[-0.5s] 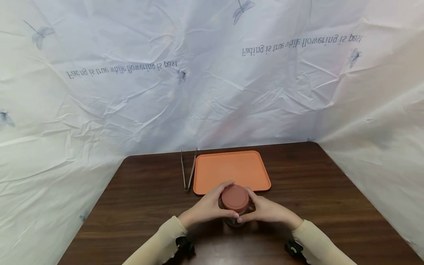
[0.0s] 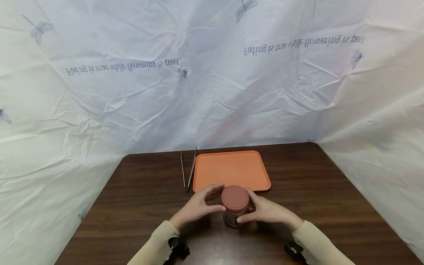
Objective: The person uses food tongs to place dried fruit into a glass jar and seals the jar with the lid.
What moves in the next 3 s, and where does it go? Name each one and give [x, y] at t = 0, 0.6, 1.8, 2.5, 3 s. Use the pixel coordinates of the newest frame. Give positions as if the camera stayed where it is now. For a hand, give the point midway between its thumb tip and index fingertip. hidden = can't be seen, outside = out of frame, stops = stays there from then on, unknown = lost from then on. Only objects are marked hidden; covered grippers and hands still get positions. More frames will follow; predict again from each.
left hand: [227, 198] [239, 202] [238, 200] stops

